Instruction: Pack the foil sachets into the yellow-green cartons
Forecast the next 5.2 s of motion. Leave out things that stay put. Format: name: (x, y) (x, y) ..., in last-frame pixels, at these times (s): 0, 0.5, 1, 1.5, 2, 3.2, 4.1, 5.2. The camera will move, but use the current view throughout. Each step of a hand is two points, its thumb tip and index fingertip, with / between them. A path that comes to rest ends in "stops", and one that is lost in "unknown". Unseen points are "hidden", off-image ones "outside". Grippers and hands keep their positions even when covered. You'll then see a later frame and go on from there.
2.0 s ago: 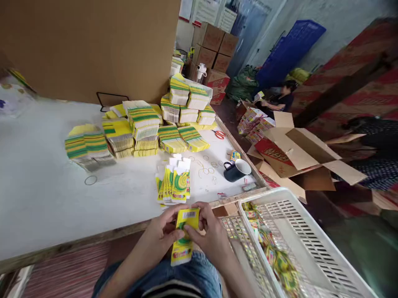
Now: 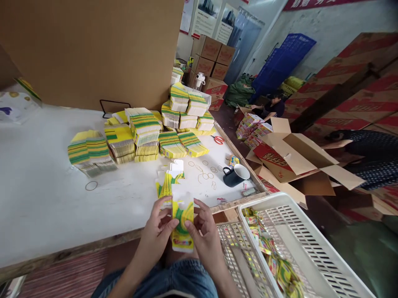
yellow-green carton: (182, 223) (189, 249) (186, 243) (274, 207) hidden hidden hidden hidden
yellow-green carton: hidden (179, 183) (179, 183) (179, 183) (186, 195) (189, 248) (194, 240) hidden
yellow-green carton: hidden hidden hidden hidden hidden (179, 182) (179, 182) (180, 198)
left hand: (177, 216)/(170, 196) (186, 242)/(188, 212) (185, 235)/(188, 212) (189, 218)/(186, 192) (169, 209)/(168, 195) (185, 239)/(183, 219) (191, 229)/(192, 206) (174, 196)/(180, 190)
right hand: (187, 221)/(192, 203) (203, 221)/(199, 207) (191, 229)/(192, 215) (241, 223)/(251, 216) (195, 197)/(194, 193) (198, 221)/(193, 219) (192, 218)/(191, 209) (192, 198)/(188, 198)

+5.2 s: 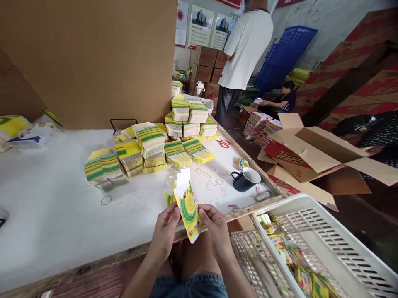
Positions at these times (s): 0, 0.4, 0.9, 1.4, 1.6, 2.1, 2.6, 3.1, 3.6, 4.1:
yellow-green carton: (188, 209) (186, 211) (185, 218) (196, 248) (191, 241) (196, 248) hidden hidden hidden hidden
yellow-green carton: hidden hidden hidden (184, 194) (184, 194) (184, 194) (191, 201) (193, 220) (190, 229) (192, 248)
left hand: (182, 207)/(187, 200) (181, 213)/(190, 205) (182, 214)/(171, 197) (190, 238)/(187, 210) (188, 233)/(189, 216) (194, 240)/(192, 219) (196, 227)/(194, 204) (186, 214)/(196, 208) (185, 218)/(191, 213) (190, 237)/(188, 214)
right hand: (200, 208)/(196, 208) (195, 212)/(193, 212) (191, 220)/(194, 208) (203, 216)/(200, 207) (196, 228)/(192, 214) (198, 224)/(193, 216) (205, 210)/(206, 200) (204, 213)/(202, 213) (195, 225)/(194, 229) (204, 229)/(196, 222)

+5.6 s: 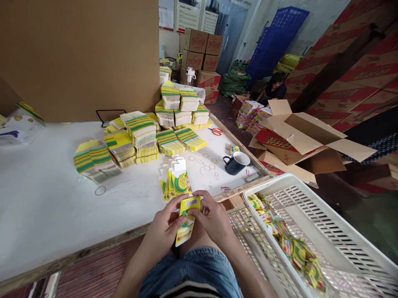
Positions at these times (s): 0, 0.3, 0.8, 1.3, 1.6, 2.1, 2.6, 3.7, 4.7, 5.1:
yellow-green carton: (188, 219) (197, 224) hidden hidden hidden hidden hidden hidden hidden hidden
yellow-green carton: (180, 180) (180, 180) (185, 185) (183, 200) (182, 206) (185, 206) (188, 222) (192, 217) hidden hidden
yellow-green carton: hidden hidden hidden hidden hidden hidden hidden (179, 180) (182, 194) (178, 206)
left hand: (187, 216)/(188, 194) (198, 220)/(197, 196) (188, 212)/(186, 192) (179, 200)/(185, 189) (182, 208)/(188, 197) (181, 205)/(168, 186) (183, 218)/(181, 205) (190, 215)/(189, 199) (177, 193)/(179, 184) (167, 196)/(172, 185)
right hand: (191, 210)/(192, 197) (200, 206)/(195, 199) (196, 193)/(198, 183) (192, 198)/(191, 198) (188, 204)/(185, 205) (193, 203)/(195, 188) (197, 203)/(190, 198) (199, 202)/(196, 193) (194, 189)/(194, 190) (188, 198)/(189, 199)

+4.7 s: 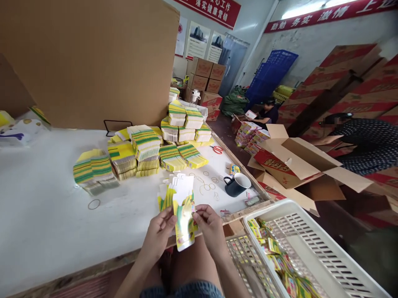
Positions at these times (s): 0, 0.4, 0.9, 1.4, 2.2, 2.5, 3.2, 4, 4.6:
yellow-green carton: (184, 219) (180, 234) (176, 242) (175, 239) (184, 256) (187, 267) (185, 251) hidden hidden
yellow-green carton: hidden hidden hidden hidden hidden (181, 200) (181, 200) (184, 208) (181, 231)
left hand: (178, 216)/(180, 205) (168, 219)/(173, 207) (166, 234)/(180, 218) (171, 228)/(178, 218) (179, 251)/(177, 227) (183, 261)/(177, 222) (183, 243)/(184, 222) (182, 233)/(180, 211) (177, 232)/(187, 212)
right hand: (195, 213)/(195, 212) (189, 224)/(190, 224) (186, 229)/(184, 230) (183, 235)/(182, 225) (195, 238)/(192, 224) (194, 235)/(191, 247) (188, 236)/(189, 219) (193, 210)/(194, 203) (184, 227)/(181, 223)

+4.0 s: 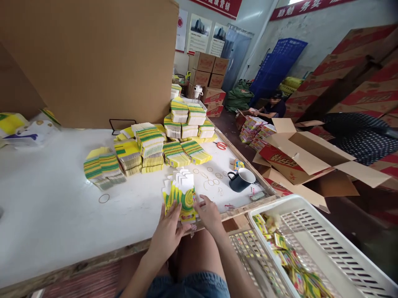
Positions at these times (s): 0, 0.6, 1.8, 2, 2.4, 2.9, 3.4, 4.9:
yellow-green carton: (188, 201) (185, 220) (184, 223) (188, 224) (192, 242) (193, 243) (190, 238) hidden
yellow-green carton: hidden hidden hidden hidden hidden (185, 194) (185, 194) (188, 216)
left hand: (187, 224)/(185, 204) (182, 221)/(191, 204) (184, 216)/(186, 214) (187, 218)/(182, 210) (189, 237)/(186, 212) (192, 236)/(186, 212) (189, 231)/(185, 212) (186, 214)/(192, 203)
right hand: (197, 203)/(198, 197) (189, 218)/(186, 214) (190, 222)/(192, 230) (193, 220)/(194, 219) (200, 223)/(198, 215) (205, 219)/(198, 215) (193, 226)/(193, 212) (193, 209)/(190, 208)

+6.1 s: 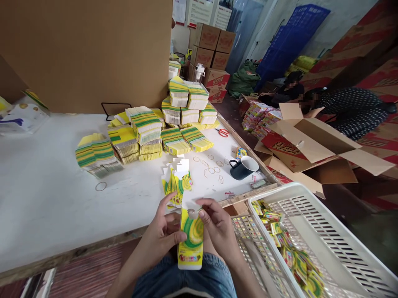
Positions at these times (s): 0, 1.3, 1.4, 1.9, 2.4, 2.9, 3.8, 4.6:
yellow-green carton: (192, 236) (262, 209) hidden hidden hidden hidden hidden hidden
yellow-green carton: (183, 181) (183, 181) (183, 181) (185, 187) (185, 206) (182, 214) (192, 243) (195, 240)
left hand: (188, 235)/(179, 197) (183, 209)/(184, 195) (182, 210)/(184, 196) (181, 209)/(182, 196) (177, 206)/(187, 203) (179, 203)/(185, 202) (189, 234)/(189, 213) (197, 234)/(195, 211)
right hand: (200, 211)/(195, 204) (245, 195)/(246, 191) (210, 192)/(211, 188) (194, 196)/(195, 192) (196, 206)/(196, 205) (190, 217)/(187, 221) (207, 215)/(197, 210) (201, 217)/(198, 211)

